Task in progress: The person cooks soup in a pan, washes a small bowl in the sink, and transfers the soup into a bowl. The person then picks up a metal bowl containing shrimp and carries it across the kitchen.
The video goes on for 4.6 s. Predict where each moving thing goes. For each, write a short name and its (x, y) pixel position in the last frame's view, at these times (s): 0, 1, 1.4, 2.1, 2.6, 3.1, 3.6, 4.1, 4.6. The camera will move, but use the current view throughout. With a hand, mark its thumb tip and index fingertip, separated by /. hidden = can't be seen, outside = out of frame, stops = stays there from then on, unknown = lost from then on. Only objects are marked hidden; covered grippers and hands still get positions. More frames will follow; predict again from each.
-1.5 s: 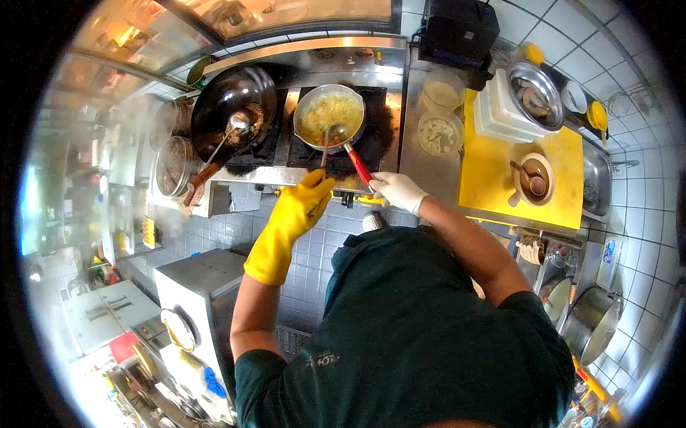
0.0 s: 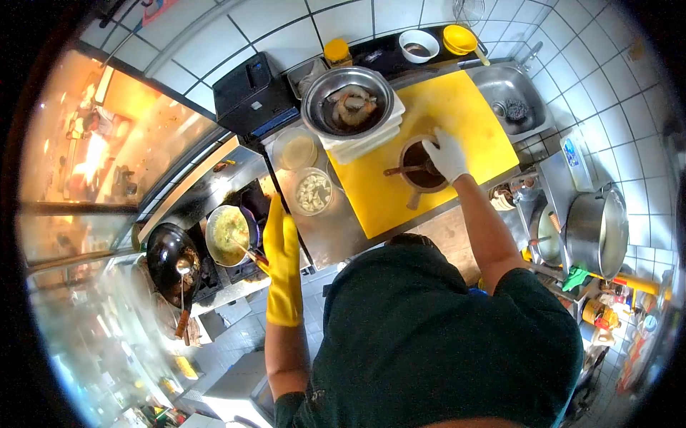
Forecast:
small white bowl: (418, 46) (418, 46) (418, 46) (444, 40) (475, 133) stops
rectangular metal seasoning container: (308, 77) (308, 77) (308, 77) (312, 81) (314, 113) (330, 197) (319, 222) (299, 243) (302, 246)
small metal spoon: hidden (328, 81) (328, 81) (329, 82) (337, 121) (351, 216) (338, 243) (322, 269) (311, 269)
metal bowl of shrimp: (347, 104) (381, 100) (395, 90) (397, 85) stops
stack of white plastic containers: (362, 137) (381, 131) (397, 120) (388, 117) stops
left hand: (292, 218)/(279, 198) (344, 135)/(350, 131) (353, 125)/(361, 125) (313, 99)/(307, 99) (317, 141)/(311, 137) (321, 234)/(321, 221) (308, 256)/(307, 247) (289, 269)/(288, 261) (277, 276)/(276, 261)
right hand: (426, 140)/(436, 131) (429, 99)/(417, 101) (456, 52)/(457, 53) (463, 50)/(461, 48) (488, 136)/(488, 142) (402, 166)/(393, 148) (319, 169)/(316, 173) (312, 228)/(274, 199) (300, 218)/(301, 215)

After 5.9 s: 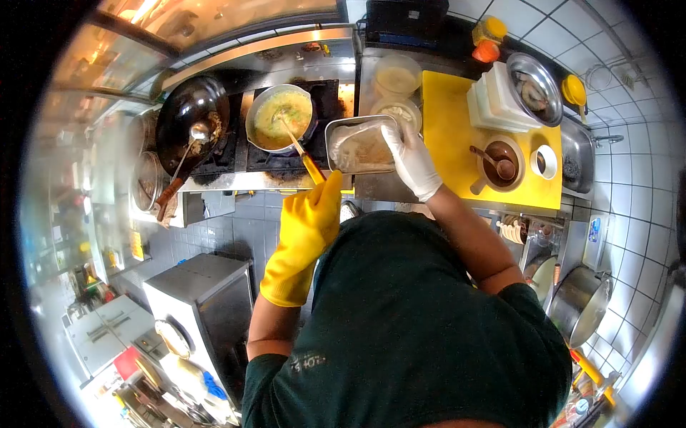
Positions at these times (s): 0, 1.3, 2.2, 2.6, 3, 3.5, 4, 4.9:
rectangular metal seasoning container: (362, 144) (360, 133) (361, 137) (377, 137) (386, 137) (376, 143) (379, 142) (383, 138)
small metal spoon: (343, 171) (351, 151) (352, 156) (298, 133) (280, 132) (369, 151) (360, 153) (374, 151)
left hand: (332, 195)/(341, 175) (311, 180)/(321, 169) (310, 185)/(321, 173) (257, 176)/(267, 161) (257, 171)/(261, 157) (348, 174)/(353, 161) (322, 176)/(332, 166) (356, 169)/(345, 146)
right hand: (385, 128)/(390, 116) (389, 116)/(385, 111) (392, 119)/(387, 119) (409, 120)/(397, 120) (416, 123)/(406, 122) (404, 128)/(403, 121) (404, 128)/(400, 120) (412, 122)/(404, 114)

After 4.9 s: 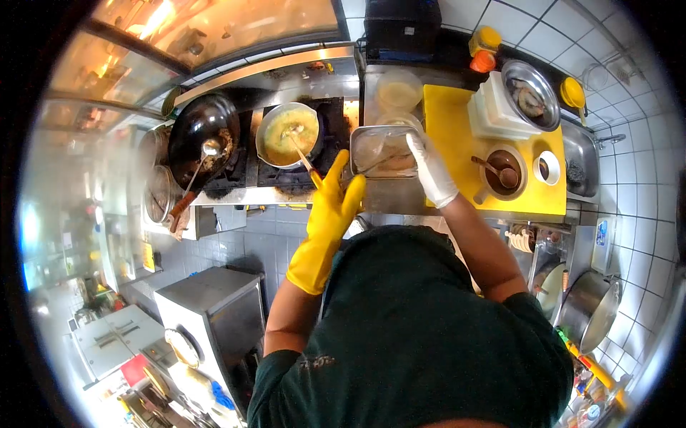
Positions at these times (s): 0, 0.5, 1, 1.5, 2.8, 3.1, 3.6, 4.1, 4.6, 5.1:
small white bowl: (547, 168) (547, 168) (547, 168) (547, 168) (547, 168) (547, 168) (547, 168) (547, 168) (546, 153) (549, 153)
rectangular metal seasoning container: (385, 152) (390, 174) (384, 164) (385, 149) (450, 51) stops
small metal spoon: (376, 165) (375, 204) (382, 205) (395, 198) (464, 60) hidden hidden hidden hidden hidden
ceramic sauce pot with wooden ladle: (503, 172) (503, 172) (503, 172) (503, 172) (503, 172) (504, 172) (473, 170) stops
left hand: (358, 182)/(348, 160) (365, 168)/(369, 155) (363, 168)/(361, 154) (368, 163)/(362, 146) (438, 49)/(445, 54) (458, 105)/(450, 97) (316, 209)/(301, 181) (318, 205)/(328, 178) (323, 194)/(325, 180) (311, 194)/(314, 182)
right hand: (411, 136)/(404, 128) (408, 150)/(403, 145) (406, 146)/(402, 141) (402, 180)/(383, 168) (530, 200)/(542, 192) (516, 186)/(531, 174) (487, 183)/(499, 170) (545, 185)/(547, 187) (553, 172)/(547, 173) (554, 193)/(547, 190)

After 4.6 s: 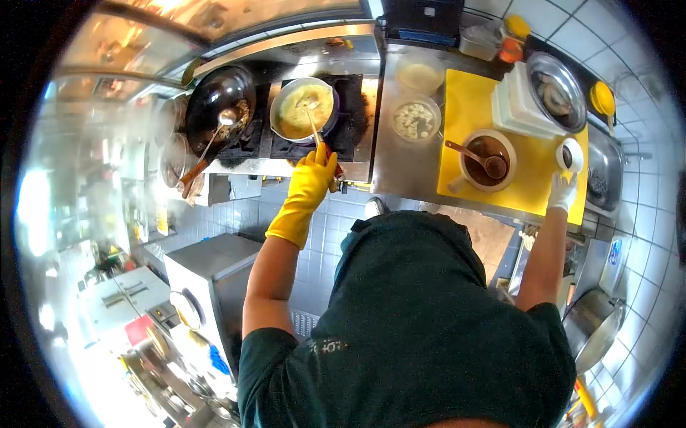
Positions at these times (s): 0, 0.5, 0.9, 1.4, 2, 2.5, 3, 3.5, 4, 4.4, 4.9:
small white bowl: (569, 156) (572, 156) (568, 156) (587, 168) (600, 175) (429, 40) (190, 63) (160, 79) (164, 77) (198, 71) (431, 71)
metal soup ladle: (314, 126) (314, 132) (309, 124) (322, 124) (322, 128) (308, 130) (292, 127) (284, 128) (280, 130) (283, 124) (291, 132)
left hand: (330, 171)/(333, 157) (314, 170)/(319, 158) (319, 155)/(322, 143) (339, 163)/(339, 148) (340, 168)/(338, 150) (330, 169)/(331, 161) (332, 170)/(323, 149) (325, 173)/(318, 151) (325, 171)/(314, 149) (339, 171)/(322, 144) (344, 173)/(323, 145)
right hand: (574, 178)/(568, 177) (572, 200)/(565, 196) (562, 164)/(564, 176) (590, 183)/(589, 187) (606, 195)/(605, 199) (459, 54)/(467, 63) (196, 59)/(207, 59) (162, 77)/(171, 75) (168, 81)/(177, 73) (195, 65)/(200, 64) (462, 87)/(464, 91)

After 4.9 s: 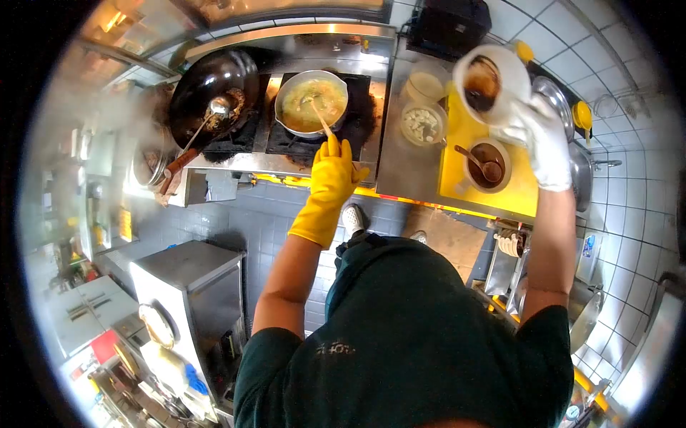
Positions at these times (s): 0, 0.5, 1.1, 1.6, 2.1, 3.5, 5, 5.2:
small white bowl: (491, 83) (572, 218) (583, 233) (594, 185) (582, 168) stops
steel wool scrubber: (569, 189) (569, 189) (569, 189) (569, 189) (568, 184) (601, 187) (600, 181) (592, 176)
left hand: (363, 169)/(345, 139) (501, 226)/(498, 197) (570, 225)/(567, 225) (589, 184)/(583, 185) (579, 170)/(573, 171) stops
right hand: (518, 102)/(515, 104) (581, 222)/(576, 222) (588, 234)/(584, 237) (583, 193)/(587, 192) (570, 189)/(573, 187) (600, 189)/(604, 179) (597, 187)/(597, 176) (586, 180)/(589, 170)

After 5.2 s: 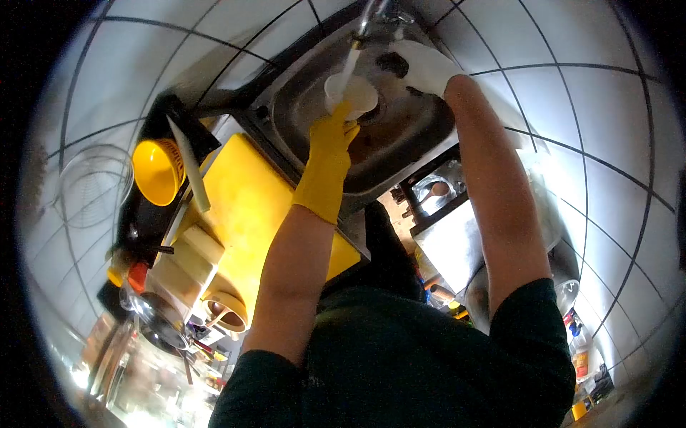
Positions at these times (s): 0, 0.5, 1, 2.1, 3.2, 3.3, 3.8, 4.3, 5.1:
small white bowl: (350, 95) (328, 90) (310, 137) (220, 239) (220, 239) (220, 239) hidden hidden hidden
steel wool scrubber: (393, 65) (412, 43) (394, 75) (299, 325) hidden hidden hidden hidden hidden
left hand: (341, 103)/(345, 109) (343, 110)/(312, 102) (315, 162)/(298, 135) (276, 365)/(265, 353) (259, 356)/(259, 351) (255, 352)/(255, 347) (229, 333)/(228, 329) (230, 314)/(234, 310) (227, 314)/(228, 310)
right hand: (400, 75)/(391, 45) (404, 48)/(411, 18) (414, 74)/(404, 59) (296, 318)/(279, 311) (224, 373)/(224, 372) (215, 369)/(215, 367) (229, 370)/(232, 364) (244, 381)/(246, 376) (234, 375)/(241, 375)

